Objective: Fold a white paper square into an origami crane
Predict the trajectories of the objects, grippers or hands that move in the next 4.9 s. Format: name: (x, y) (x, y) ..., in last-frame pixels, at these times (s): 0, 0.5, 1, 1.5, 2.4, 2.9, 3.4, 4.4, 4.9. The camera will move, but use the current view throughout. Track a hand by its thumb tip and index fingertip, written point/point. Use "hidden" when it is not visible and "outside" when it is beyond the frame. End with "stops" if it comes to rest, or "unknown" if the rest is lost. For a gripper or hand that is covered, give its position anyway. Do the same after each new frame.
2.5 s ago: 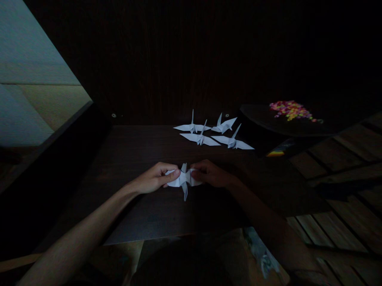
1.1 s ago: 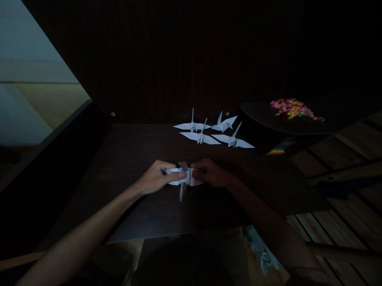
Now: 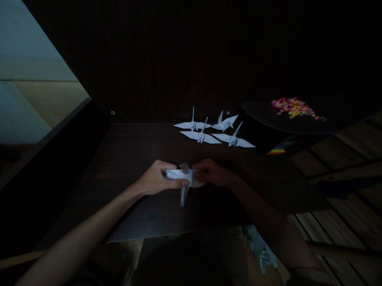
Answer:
right hand: (195, 176)/(199, 182) (195, 176)/(199, 181) (195, 174)/(200, 179) (194, 173)/(200, 179) (190, 170)/(195, 177) (196, 173)/(199, 179) (195, 168)/(202, 172) (194, 165)/(195, 164) (195, 157)/(195, 155)

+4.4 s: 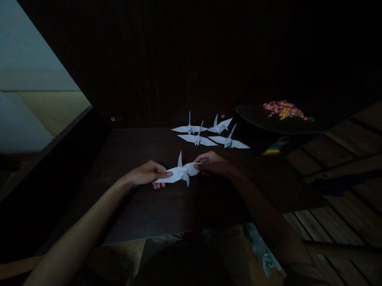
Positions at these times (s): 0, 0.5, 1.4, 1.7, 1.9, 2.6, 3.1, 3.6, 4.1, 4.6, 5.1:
left hand: (175, 176)/(167, 184) (174, 179)/(161, 188) (179, 173)/(179, 171) (178, 173)/(179, 171) (178, 174)/(179, 172) (178, 174)/(180, 175) (177, 174)/(179, 174) (179, 177)/(181, 168) (181, 178)/(182, 168) (180, 179)/(183, 169) (178, 177)/(181, 165)
right hand: (192, 167)/(193, 166) (192, 159)/(192, 157) (184, 173)/(185, 174) (184, 173)/(185, 173) (184, 174)/(184, 172) (184, 172)/(184, 174) (184, 172)/(185, 175) (186, 174)/(185, 168) (184, 178)/(180, 168) (185, 179)/(182, 169) (186, 162)/(187, 165)

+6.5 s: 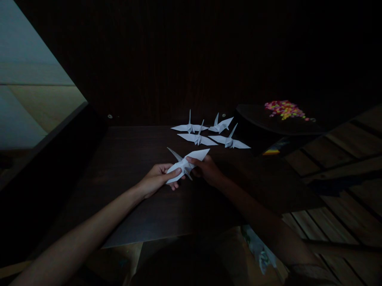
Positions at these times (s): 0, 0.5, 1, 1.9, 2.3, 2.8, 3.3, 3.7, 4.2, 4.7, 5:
left hand: (183, 172)/(182, 173) (183, 178)/(181, 187) (183, 182)/(181, 190) (182, 181)/(177, 188) (185, 179)/(184, 184) (184, 178)/(176, 184) (183, 176)/(175, 185) stops
right hand: (187, 159)/(188, 161) (188, 162)/(189, 166) (190, 166)/(189, 168) (189, 166)/(190, 167) (190, 165)/(191, 167) (189, 165)/(191, 167) (188, 169)/(191, 170) (189, 169)/(193, 170) (186, 170)/(190, 168) stops

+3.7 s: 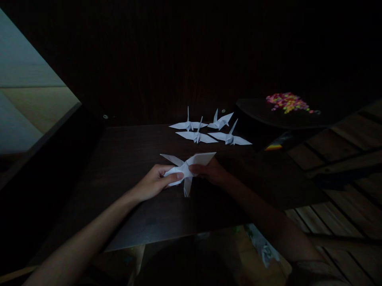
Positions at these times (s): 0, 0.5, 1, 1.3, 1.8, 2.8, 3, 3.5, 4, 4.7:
white origami crane: (185, 170) (183, 169) (183, 171) (183, 172) (185, 171) (174, 158) (174, 158) (176, 158) (180, 153) (180, 154)
left hand: (183, 176)/(173, 185) (182, 173)/(174, 183) (182, 176)/(176, 184) (182, 175)/(175, 185) (182, 176)/(180, 191) (175, 163)/(178, 167) (175, 163)/(178, 166) (179, 173)/(179, 170) (182, 179)/(182, 173) (179, 167)/(176, 170)
right hand: (188, 169)/(193, 170) (185, 170)/(189, 167) (187, 172)/(190, 169) (186, 170)/(189, 168) (188, 160)/(190, 163) (192, 146)/(187, 147) (185, 159)/(185, 154) (185, 158)/(185, 159) (191, 154)/(190, 155) (190, 155)/(191, 158)

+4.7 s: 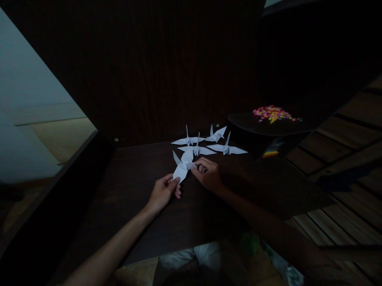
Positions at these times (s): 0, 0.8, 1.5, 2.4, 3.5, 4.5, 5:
white origami crane: (183, 167) (183, 180) (186, 198) (189, 203) (182, 181) stops
left hand: (183, 178)/(181, 182) (165, 167)/(170, 170) (175, 183)/(175, 180) (175, 191)/(178, 182) (179, 183)/(179, 178) (175, 182)/(176, 182) (176, 183)/(175, 183)
right hand: (192, 166)/(193, 170) (191, 173)/(193, 174) (192, 191)/(193, 191) (192, 196)/(192, 195) (186, 178)/(188, 177) (186, 181)/(187, 181) (187, 181)/(189, 182)

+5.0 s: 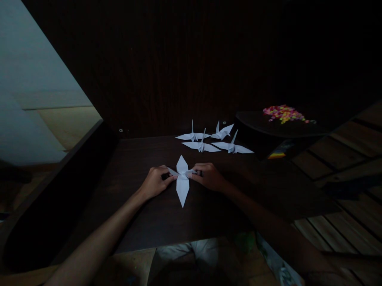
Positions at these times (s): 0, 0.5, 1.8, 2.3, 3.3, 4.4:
white origami crane: (182, 176) (182, 178) (184, 178) (184, 169) (189, 176) (189, 175)
left hand: (178, 178)/(178, 177) (178, 178)/(178, 179) (179, 176)/(173, 180) (183, 175)/(180, 180) (186, 185)/(185, 186) (186, 182)/(181, 186)
right hand: (189, 176)/(192, 178) (189, 179)/(193, 181) (190, 174)/(197, 178) (191, 169)/(194, 174) (191, 170)/(194, 173) (193, 167)/(194, 169)

